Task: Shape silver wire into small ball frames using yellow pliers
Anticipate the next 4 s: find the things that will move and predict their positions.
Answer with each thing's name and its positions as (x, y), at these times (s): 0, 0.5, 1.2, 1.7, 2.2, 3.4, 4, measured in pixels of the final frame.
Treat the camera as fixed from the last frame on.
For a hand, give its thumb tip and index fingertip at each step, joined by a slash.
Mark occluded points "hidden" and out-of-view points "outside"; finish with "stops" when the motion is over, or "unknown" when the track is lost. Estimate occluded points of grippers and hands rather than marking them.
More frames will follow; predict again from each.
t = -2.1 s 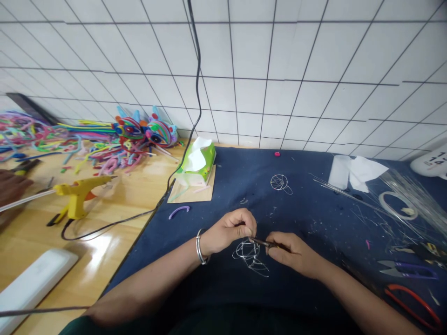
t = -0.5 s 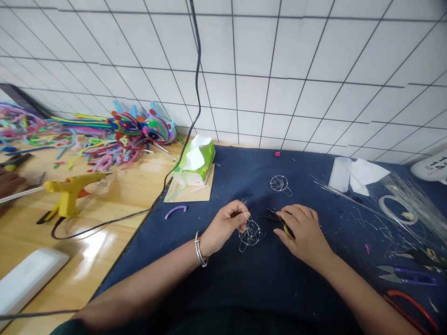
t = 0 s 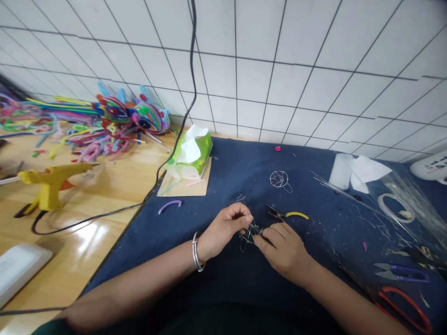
silver wire ball frame with loops: (249, 234) (256, 233) (255, 230) (258, 235) (257, 251) (262, 234) (265, 232)
left hand: (253, 217)/(250, 220) (259, 236)/(260, 221) (248, 222)/(249, 218) (254, 230)/(247, 233) (256, 240)/(257, 237) (255, 225)/(251, 227) (262, 236)/(259, 235)
right hand: (264, 245)/(254, 241) (266, 236)/(265, 224) (262, 248)/(259, 226) (268, 238)/(266, 234) (259, 248)/(262, 241) (265, 242)/(269, 213) (269, 232)/(269, 220)

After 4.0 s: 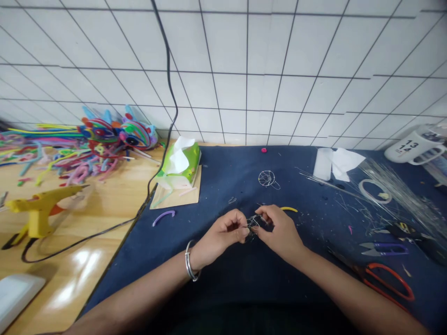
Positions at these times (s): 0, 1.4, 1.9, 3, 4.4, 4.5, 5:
silver wire ball frame with loops: (254, 226) (257, 229) (255, 230) (257, 234) (255, 238) (254, 236) (253, 232)
left hand: (249, 229)/(247, 229) (250, 231)/(249, 223) (247, 222)/(244, 219) (249, 227)/(248, 227) (246, 226)/(249, 223) (244, 228)/(248, 223) (251, 234)/(252, 228)
right hand: (258, 226)/(257, 215) (262, 227)/(264, 219) (262, 225)/(264, 222) (261, 225)/(262, 216) (262, 223)/(261, 223) stops

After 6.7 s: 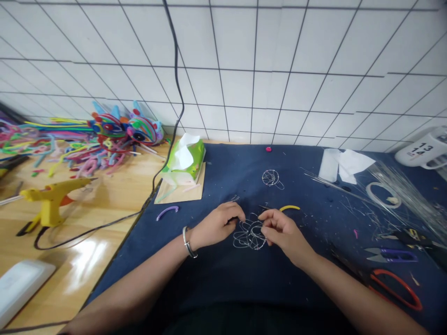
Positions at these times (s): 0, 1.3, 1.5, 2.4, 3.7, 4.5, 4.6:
silver wire ball frame with loops: (251, 235) (255, 239) (255, 251) (260, 243) stops
left hand: (235, 221)/(246, 222) (250, 229)/(249, 223) (255, 242)/(254, 233) (253, 235)/(252, 231) (251, 236)/(250, 231) stops
right hand: (264, 228)/(261, 220) (264, 230)/(261, 225) (262, 238)/(259, 234) (259, 252)/(257, 224) (265, 208)/(261, 209) (235, 198)/(238, 202) (235, 198)/(237, 202)

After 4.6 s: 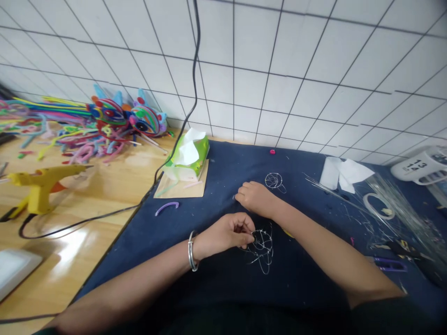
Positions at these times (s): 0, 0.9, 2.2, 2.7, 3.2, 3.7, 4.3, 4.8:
short silver wire piece: hidden (244, 203) (242, 203) (242, 204) (246, 206) (252, 209) (265, 236) (265, 242)
right hand: (239, 198)/(240, 202) (246, 200)/(246, 203) (254, 197)/(251, 198) (244, 199)/(242, 200) (250, 199)/(246, 201) (260, 205)/(253, 207) (272, 241)/(268, 241) (268, 242)/(265, 241)

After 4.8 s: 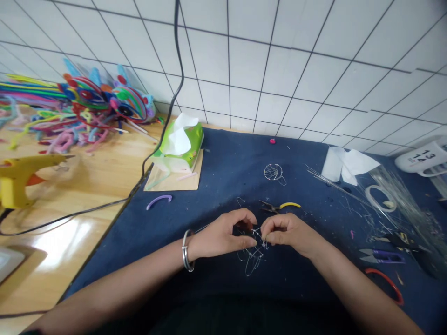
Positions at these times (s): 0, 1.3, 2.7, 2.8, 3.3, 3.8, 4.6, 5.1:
short silver wire piece: (263, 240) (261, 242) (265, 237) (265, 238) (265, 237) (265, 237) (263, 230) (261, 231)
left hand: (255, 242)/(257, 227) (241, 232)/(249, 233) (255, 241)/(255, 237) (256, 240)/(256, 236) (257, 241)/(255, 236) (257, 241)/(254, 237) (253, 229)/(252, 230) (249, 229)/(250, 233)
right hand: (267, 240)/(264, 238) (265, 237)/(262, 237) (271, 232)/(268, 232) (270, 232)/(268, 233) (271, 232)/(268, 232) (271, 232)/(267, 231) (272, 227)/(270, 228) (269, 229)/(266, 229)

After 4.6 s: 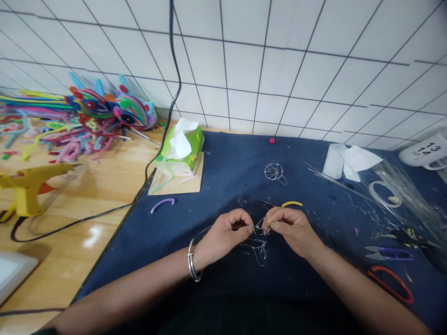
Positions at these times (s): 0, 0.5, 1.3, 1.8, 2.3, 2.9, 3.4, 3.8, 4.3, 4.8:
silver wire ball frame with loops: (258, 242) (254, 243) (254, 246) (252, 247) (249, 243) (247, 237) (249, 237) (251, 239) (248, 237) (247, 236)
short silver wire piece: (264, 229) (262, 230) (263, 230) (253, 229) (249, 226) (250, 225) (250, 225) (253, 226) (251, 225) (250, 226)
left hand: (254, 228)/(253, 230) (250, 229)/(251, 232) (247, 233)/(252, 235) (245, 233)/(250, 234) (244, 229)/(248, 231) stops
right hand: (273, 226)/(270, 227) (270, 228)/(267, 228) (275, 226)/(268, 224) (261, 231)/(255, 221) (260, 232)/(251, 225) (259, 240)/(249, 229) (259, 239)/(249, 230) (262, 231)/(255, 227) (261, 240)/(251, 230) (259, 241)/(247, 233)

